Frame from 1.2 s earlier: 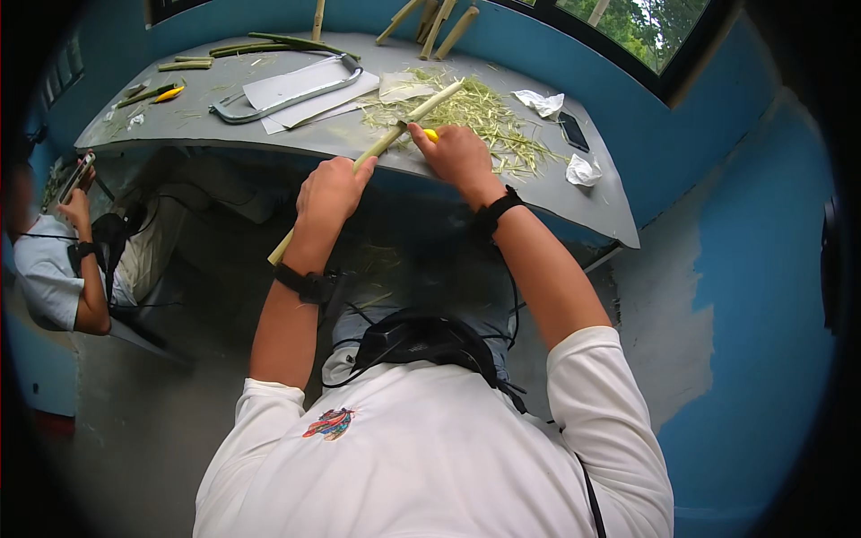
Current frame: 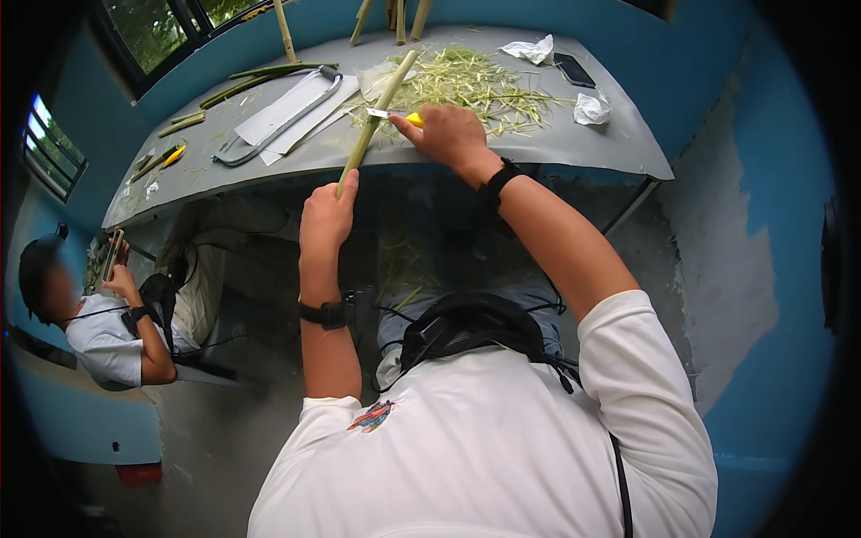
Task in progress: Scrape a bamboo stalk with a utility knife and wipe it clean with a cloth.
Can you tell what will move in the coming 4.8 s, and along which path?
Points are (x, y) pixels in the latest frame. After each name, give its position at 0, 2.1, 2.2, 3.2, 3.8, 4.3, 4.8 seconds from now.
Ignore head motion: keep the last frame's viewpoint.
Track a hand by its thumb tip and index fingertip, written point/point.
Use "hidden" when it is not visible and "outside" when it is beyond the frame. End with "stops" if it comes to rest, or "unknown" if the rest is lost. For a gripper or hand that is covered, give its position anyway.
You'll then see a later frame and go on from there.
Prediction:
green bamboo stalk: (355, 159) (356, 169) (355, 173) (348, 169) (344, 182) (352, 158) (356, 174)
left hand: (355, 172)/(344, 208) (353, 185)/(341, 228) (353, 187)/(341, 230) (344, 184)/(335, 209) (333, 204)/(334, 225) (343, 176)/(345, 203) (343, 194)/(345, 230)

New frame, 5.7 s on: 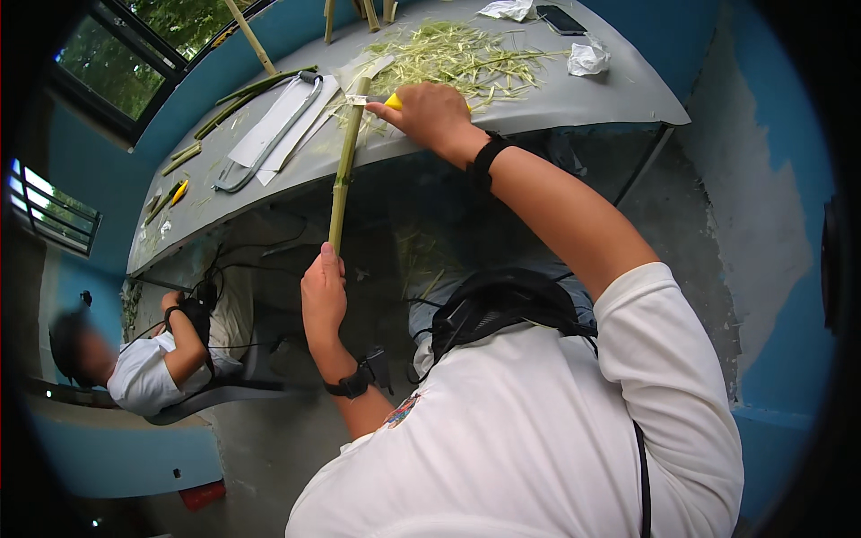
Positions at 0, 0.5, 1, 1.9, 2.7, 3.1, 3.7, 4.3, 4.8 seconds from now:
green bamboo stalk: (336, 223) (346, 156) (347, 188) (347, 163) (322, 229) (342, 184) (348, 226) (353, 178) (348, 218)
yellow utility knife: (393, 102) (389, 112) (386, 123) (386, 115) (398, 96) (380, 118) (393, 104) (393, 115) (392, 107)
left hand: (325, 239)/(340, 272) (334, 173)/(350, 208) (332, 208)/(355, 240) (332, 179)/(352, 210) (310, 247)/(330, 277) (326, 203)/(346, 236) (330, 240)/(355, 274) (333, 194)/(360, 222) (332, 239)/(360, 263)
right hand: (368, 110)/(410, 110) (363, 126)/(407, 121) (363, 140)/(404, 126) (360, 131)/(401, 122) (372, 102)/(411, 105) (352, 131)/(396, 126) (366, 109)/(410, 110) (366, 130)/(410, 125) (363, 122)/(409, 118)

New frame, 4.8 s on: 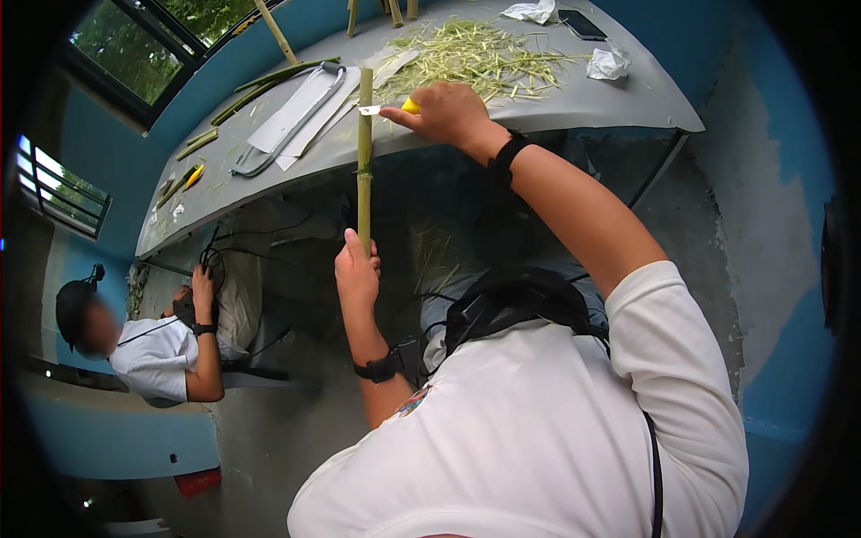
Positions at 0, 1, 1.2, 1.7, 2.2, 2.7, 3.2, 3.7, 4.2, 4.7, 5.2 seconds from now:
green bamboo stalk: (363, 213) (360, 197) (366, 175) (368, 201) (367, 179) (360, 181) (368, 186) (364, 177) (373, 159) (372, 157) (371, 176)
left hand: (346, 232)/(373, 257) (343, 215)/(368, 240) (349, 195)/(371, 222) (351, 219)/(375, 244) (350, 195)/(376, 219) (344, 198)/(371, 224) (353, 205)/(378, 232) (350, 190)/(374, 216) (361, 176)/(384, 197) (364, 173)/(385, 195) (367, 193)/(379, 220)
right hand: (381, 118)/(425, 116) (372, 133)/(415, 126) (378, 128)/(421, 124) (384, 122)/(428, 119) (376, 130)/(421, 124) (378, 134)/(418, 124) (381, 117)/(425, 117) (379, 134)/(420, 124) (379, 136)/(419, 124) (378, 131)/(419, 123) (385, 117)/(427, 115)

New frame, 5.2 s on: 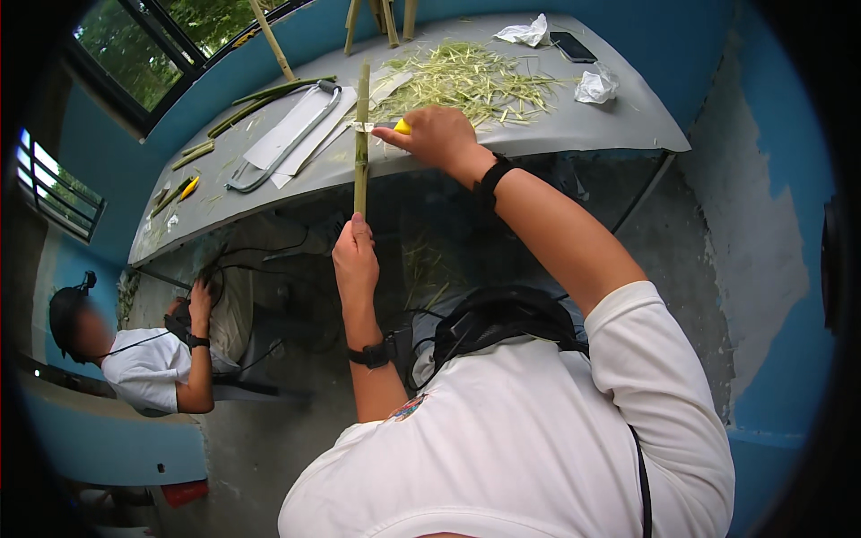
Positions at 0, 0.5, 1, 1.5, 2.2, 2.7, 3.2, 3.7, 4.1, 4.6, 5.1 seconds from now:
green bamboo stalk: (361, 199) (355, 188) (357, 220) (356, 226) (358, 243) (358, 206) (354, 257) (349, 198) (349, 186) (349, 231) (353, 188)
yellow utility knife: (401, 126) (394, 138) (394, 140) (393, 140) (396, 129) (393, 140) (393, 126) (393, 129) (392, 137) (395, 127) (389, 142)
left hand: (357, 216)/(368, 242) (348, 204)/(362, 229) (348, 235)/(368, 261) (348, 243)/(368, 269) (348, 259)/(368, 285) (349, 221)/(367, 249) (345, 269)/(367, 294) (341, 213)/(364, 228) (344, 200)/(354, 231) (342, 246)/(356, 280) (343, 203)/(364, 236)

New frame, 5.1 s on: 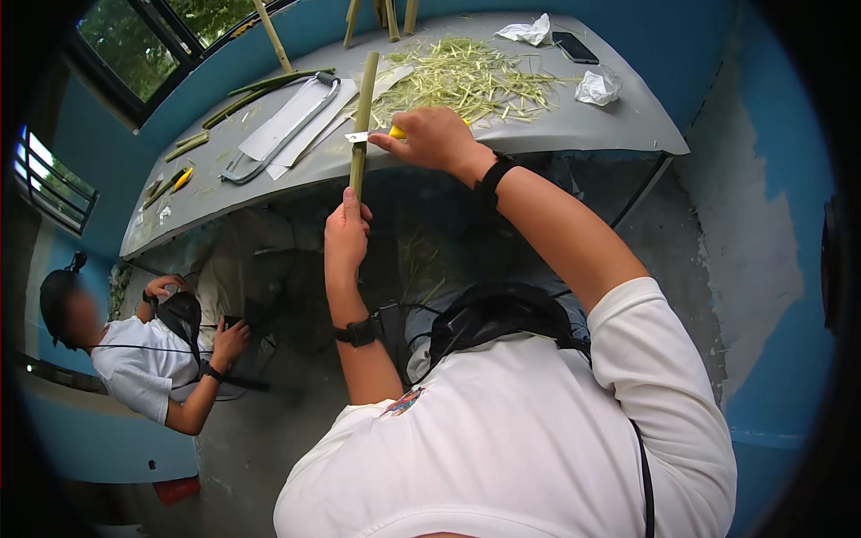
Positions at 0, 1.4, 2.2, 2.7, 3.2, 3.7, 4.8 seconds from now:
green bamboo stalk: (357, 178) (354, 179) (333, 248) (345, 197) (359, 191) (356, 208) (351, 235)
yellow utility knife: (396, 132) (394, 129) (398, 127) (397, 129) (397, 127) (397, 129) (403, 104)
left hand: (347, 192)/(366, 226) (342, 192)/(362, 224) (330, 265)/(349, 283) (339, 214)/(353, 233) (355, 206)/(361, 232) (348, 223)/(363, 249) (342, 250)/(361, 277)
right hand: (372, 143)/(407, 137) (371, 141)/(407, 135) (371, 132)/(410, 135) (372, 139)/(410, 136) (374, 138)/(410, 135) (375, 139)/(413, 135) (378, 106)/(416, 112)

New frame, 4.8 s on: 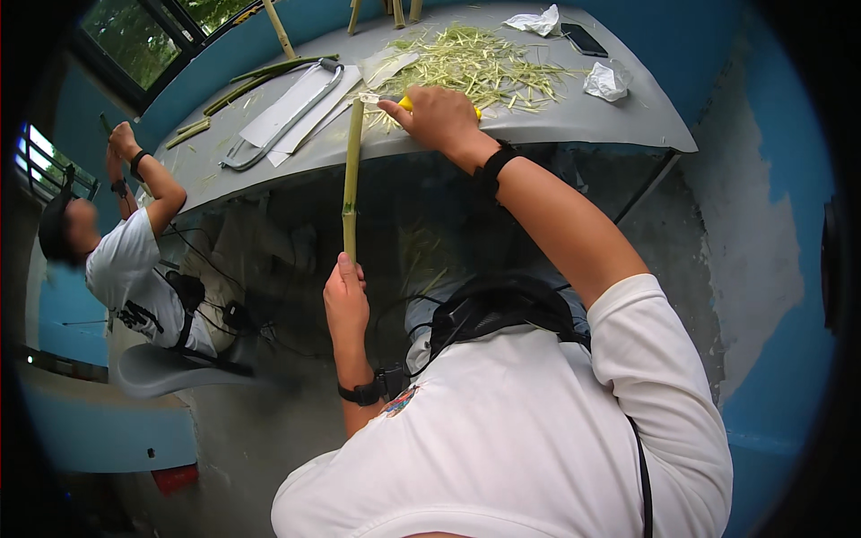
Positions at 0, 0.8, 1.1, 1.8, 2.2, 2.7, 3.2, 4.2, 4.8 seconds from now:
green bamboo stalk: (350, 239) (354, 175) (348, 227) (357, 172) (356, 225) (354, 165) (355, 190) (347, 188) (348, 235)
yellow utility knife: (405, 104) (397, 117) (398, 109) (402, 122) (405, 110) (398, 119) (401, 118) (394, 124) (391, 129)
left hand: (341, 255)/(360, 281) (348, 190)/(354, 216) (341, 243)/(351, 263) (356, 189)/(360, 210) (351, 241)/(358, 262) (358, 178)/(356, 199) (360, 200)/(358, 219) (350, 200)/(349, 224) (349, 252)/(354, 274)
right hand: (379, 106)/(419, 111) (370, 126)/(412, 125) (371, 115)/(414, 117) (375, 135)/(418, 131) (378, 119)/(419, 117) (374, 130)/(414, 127) (376, 127)/(417, 123) (369, 137)/(412, 135) (365, 140)/(408, 135)

